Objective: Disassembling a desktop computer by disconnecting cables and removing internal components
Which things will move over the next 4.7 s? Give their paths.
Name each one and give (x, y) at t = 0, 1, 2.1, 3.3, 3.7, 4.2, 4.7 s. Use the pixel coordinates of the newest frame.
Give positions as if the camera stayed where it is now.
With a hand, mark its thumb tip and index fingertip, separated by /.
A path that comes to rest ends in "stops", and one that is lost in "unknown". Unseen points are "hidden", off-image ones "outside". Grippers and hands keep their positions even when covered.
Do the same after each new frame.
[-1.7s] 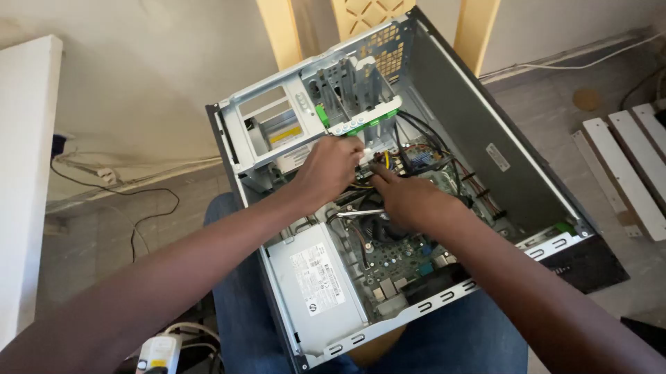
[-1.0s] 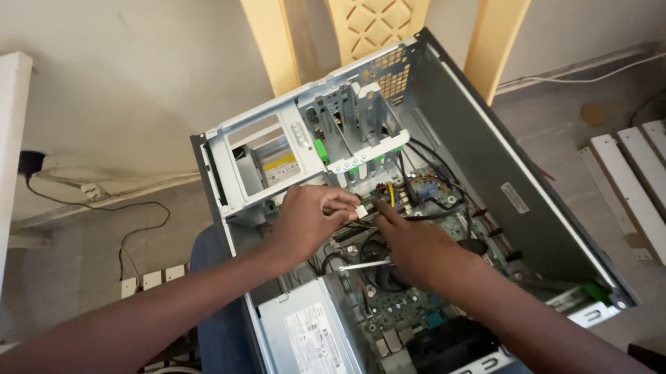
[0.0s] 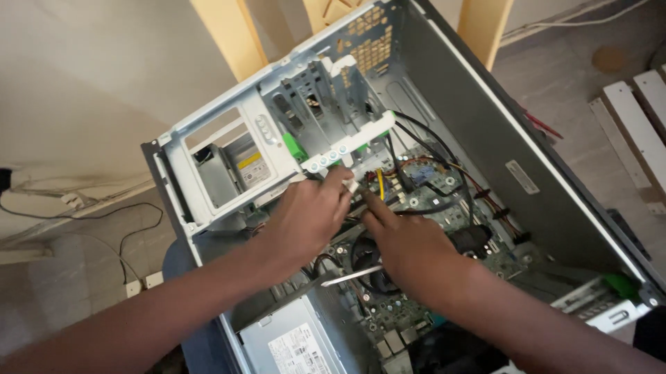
left hand: (347, 197)/(350, 178) (346, 193)/(361, 180) (340, 190)/(348, 191) (348, 198)/(348, 203) (338, 196)/(347, 197) stops

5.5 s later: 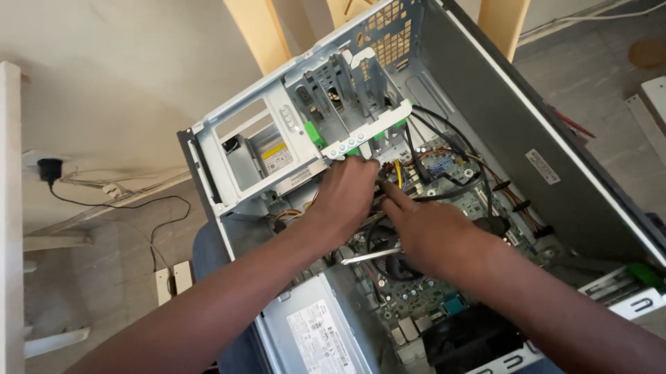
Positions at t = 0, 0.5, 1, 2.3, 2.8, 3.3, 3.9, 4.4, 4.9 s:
screwdriver with black and yellow handle: (401, 249) (399, 257) (397, 293) hidden outside (375, 363) (505, 282) (628, 272) (640, 275)
multicoloured power cable with white connector: (306, 208) (308, 208) (381, 195) (324, 193) stops
right hand: (413, 241)/(386, 208) (410, 243)/(389, 206) (417, 256)/(402, 202) unknown

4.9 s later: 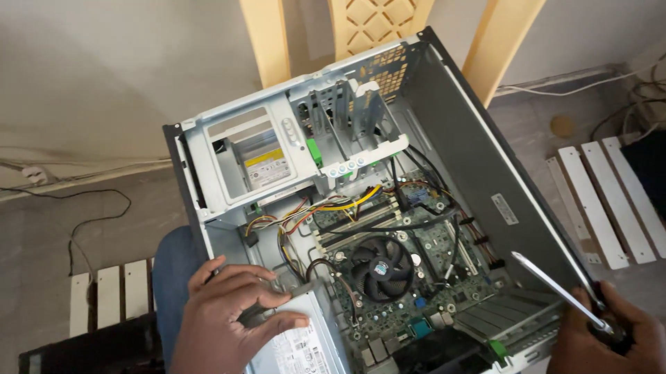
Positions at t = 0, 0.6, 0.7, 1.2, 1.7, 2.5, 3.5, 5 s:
screwdriver with black and yellow handle: (578, 303) (595, 305) (597, 304) (581, 292) (579, 292) (521, 291) (428, 282) (141, 207)
black cable with blue connector: (456, 237) (456, 237) (456, 237) (456, 237) (451, 220) (469, 202) (492, 223) (527, 208)
left hand: (299, 320)/(287, 306) (265, 283)/(286, 284) (263, 284)/(283, 278) (414, 283)/(436, 296) (435, 291)/(444, 276) (518, 269)/(541, 284) (427, 242)/(455, 260) (167, 228)/(216, 190)
right hand: (579, 289)/(604, 289) (580, 287)/(599, 290) (575, 287)/(600, 288) (579, 282)/(595, 281) (585, 284)/(601, 283) (522, 358)/(520, 315) (514, 259)/(510, 240) (578, 234)/(571, 221)

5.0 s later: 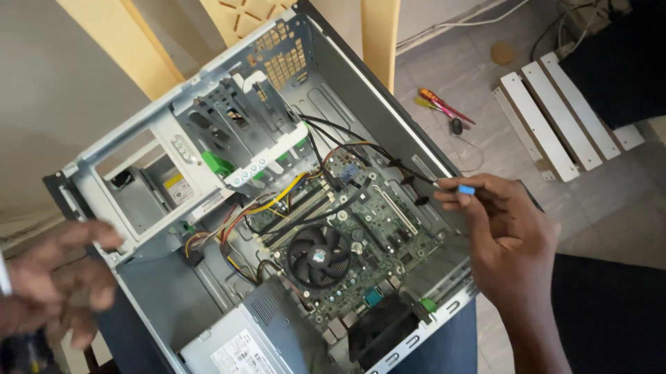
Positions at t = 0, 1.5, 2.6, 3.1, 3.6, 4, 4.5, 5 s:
screwdriver with black and yellow handle: (8, 293) outside outside outside outside stops
black cable with blue connector: (421, 178) (407, 185) (408, 188) (408, 185) (403, 185) (407, 190) (406, 175) (396, 166)
left hand: (56, 300)/(115, 237) (185, 373)/(74, 315) (208, 344)/(187, 302) (219, 355)/(203, 315) (194, 362)/(190, 326) (263, 321)/(266, 297) (289, 288)/(288, 296) (220, 305)/(230, 310)
right hand: (462, 197)/(456, 185) (460, 192)/(449, 185) (445, 197)/(444, 185) (444, 197)/(443, 187) (439, 199)/(440, 188) (430, 217)/(427, 203) (445, 205)/(427, 196) (457, 208)/(434, 190)

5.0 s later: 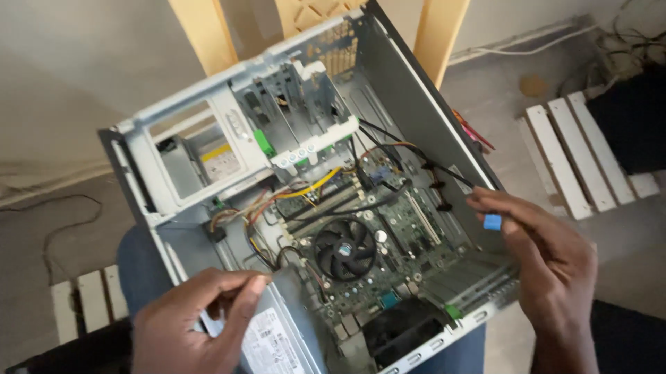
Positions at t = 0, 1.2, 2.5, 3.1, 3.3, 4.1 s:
black cable with blue connector: (447, 171) (459, 189) (467, 176) (446, 178) (436, 175) (424, 169)
left hand: (256, 280)/(263, 288) (458, 256)/(451, 219) (459, 223)/(456, 201) (453, 259)/(447, 255) (466, 248)/(443, 256) (462, 233)/(466, 233)
right hand: (504, 221)/(479, 201) (461, 243)/(471, 215) (544, 270)/(555, 265) (541, 273)/(552, 266) (541, 272)/(553, 265) (533, 262)/(547, 256)

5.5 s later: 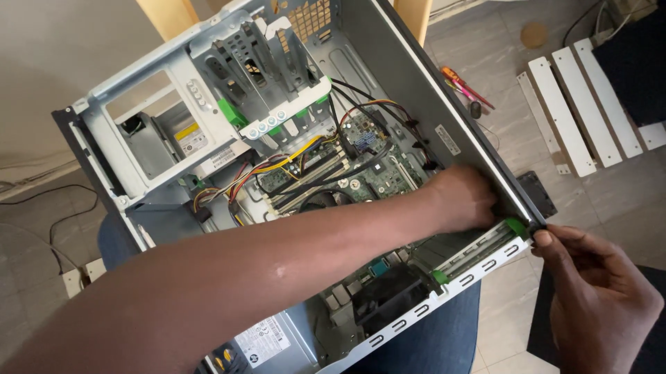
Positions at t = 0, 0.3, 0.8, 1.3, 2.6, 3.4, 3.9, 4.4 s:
black cable with blue connector: (421, 143) (421, 143) (422, 141) (420, 137) (424, 128) (424, 130) (422, 135) (426, 128)
left hand: (481, 220)/(473, 215) (470, 211)/(479, 213) (453, 209)/(464, 209) (469, 204)/(457, 206) (482, 189)/(482, 190) (490, 195)/(490, 197) (475, 205)/(468, 205) (482, 197)/(488, 196)
right hand: (541, 228)/(555, 222) (541, 228)/(557, 222) (539, 226)/(554, 220) (491, 201)/(495, 188) (499, 163)/(504, 166) (500, 165)/(502, 168) (503, 171)/(505, 175) (500, 178)/(495, 181)

